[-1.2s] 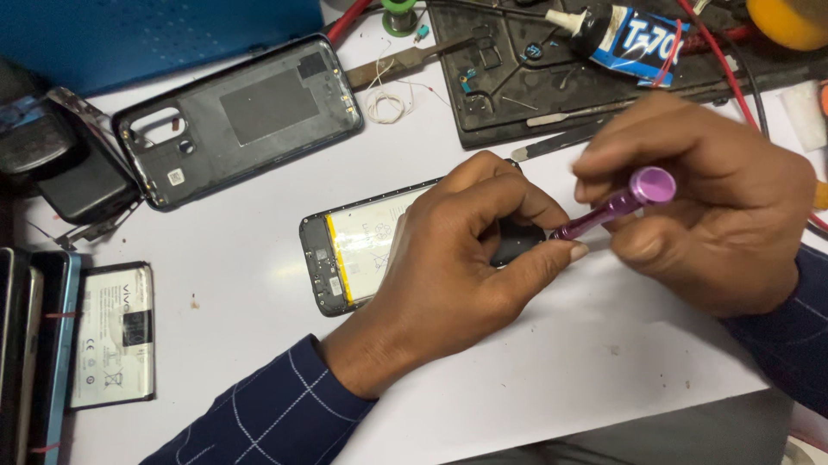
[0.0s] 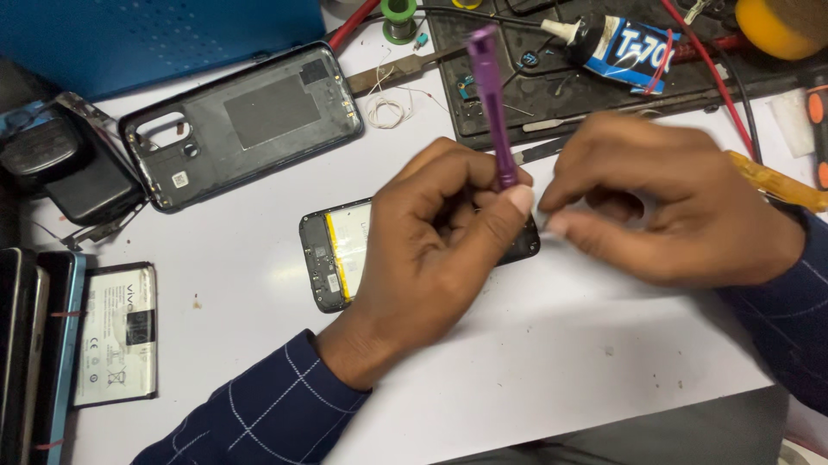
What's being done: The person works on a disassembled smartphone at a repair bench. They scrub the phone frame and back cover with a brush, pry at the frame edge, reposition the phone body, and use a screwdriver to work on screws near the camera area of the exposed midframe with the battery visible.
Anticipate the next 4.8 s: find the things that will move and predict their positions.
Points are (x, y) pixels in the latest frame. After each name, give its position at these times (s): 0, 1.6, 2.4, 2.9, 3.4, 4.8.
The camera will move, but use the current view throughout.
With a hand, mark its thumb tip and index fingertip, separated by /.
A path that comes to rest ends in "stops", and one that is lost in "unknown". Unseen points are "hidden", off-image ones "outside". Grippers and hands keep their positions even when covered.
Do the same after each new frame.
purple precision screwdriver: (494, 114) (595, 148) (573, 149) (586, 142) (611, 139) (593, 134)
left hand: (521, 203)/(518, 198) (566, 215)/(550, 185) (541, 207)/(548, 180) (548, 209)/(552, 184) (499, 196)/(513, 176) (557, 197)/(565, 168)
right hand: (562, 230)/(551, 206) (396, 20)/(396, 9) (555, 173)/(568, 144) (561, 176)/(572, 152) (583, 170)/(597, 141) (561, 172)/(571, 141)

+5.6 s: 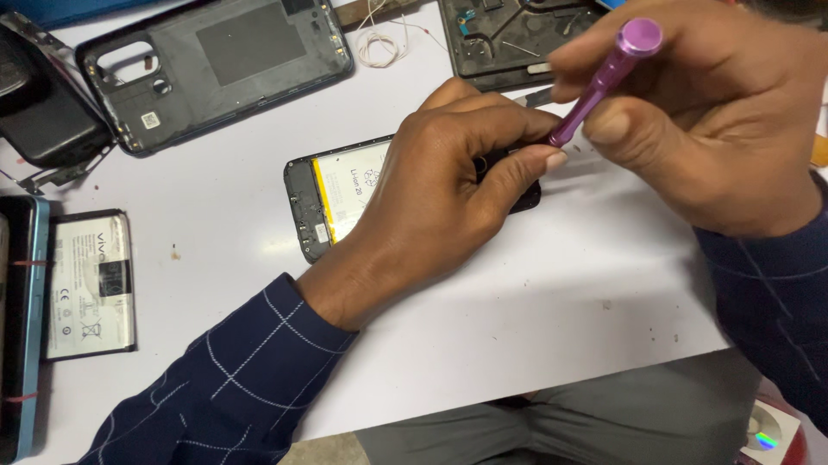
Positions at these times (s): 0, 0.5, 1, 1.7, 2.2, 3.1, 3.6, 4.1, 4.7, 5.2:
purple precision screwdriver: (596, 90) (591, 100) (588, 88) (606, 95) (585, 121) (586, 98) (590, 96) (596, 98) (593, 100) (592, 93)
left hand: (560, 162)/(557, 144) (554, 173)/(547, 144) (552, 169)/(539, 148) (553, 172)/(549, 129) (557, 178)/(520, 160) (539, 172)/(547, 124) (547, 176)/(543, 127) (555, 174)/(539, 141) (541, 177)/(540, 144) (549, 171)/(540, 142)
right hand: (591, 103)/(588, 79) (599, 101)/(567, 95) (580, 112)/(590, 66) (585, 105)/(599, 76) (575, 137)/(579, 90) (598, 104)/(574, 95) (602, 100)/(587, 78) (582, 112)/(594, 69) (576, 113)/(580, 79) (588, 106)/(596, 59)

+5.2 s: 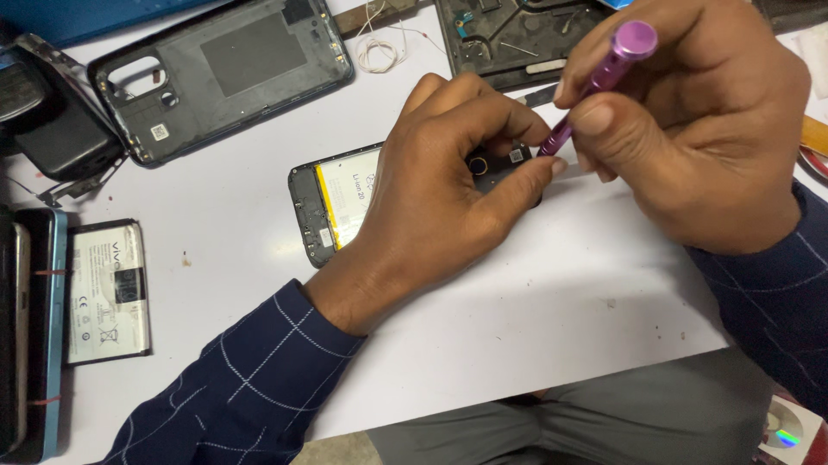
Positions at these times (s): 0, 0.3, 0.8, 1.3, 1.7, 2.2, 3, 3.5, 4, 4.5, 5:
purple precision screwdriver: (593, 92) (608, 83) (532, 34) (502, 1) (615, 54) (544, 17) (565, 113) (559, 113) (541, 116) (536, 129) (556, 114)
left hand: (551, 171)/(542, 142) (547, 173)/(555, 135) (538, 127)/(537, 119) (518, 83)/(501, 72) (552, 118)/(528, 98) (523, 98)/(514, 88) (504, 184)/(499, 174) (498, 181)/(497, 172) (510, 194)/(506, 153) (513, 190)/(508, 175) (523, 185)/(521, 162)
right hand: (588, 106)/(595, 58) (624, 81)/(608, 57) (549, 144)/(532, 94) (516, 136)/(515, 122) (319, 77)/(322, 59) (459, 9)/outside (512, 163)/(526, 126) (505, 164)/(522, 125) (502, 176)/(514, 147) (508, 192)/(494, 167) (530, 136)/(565, 86)

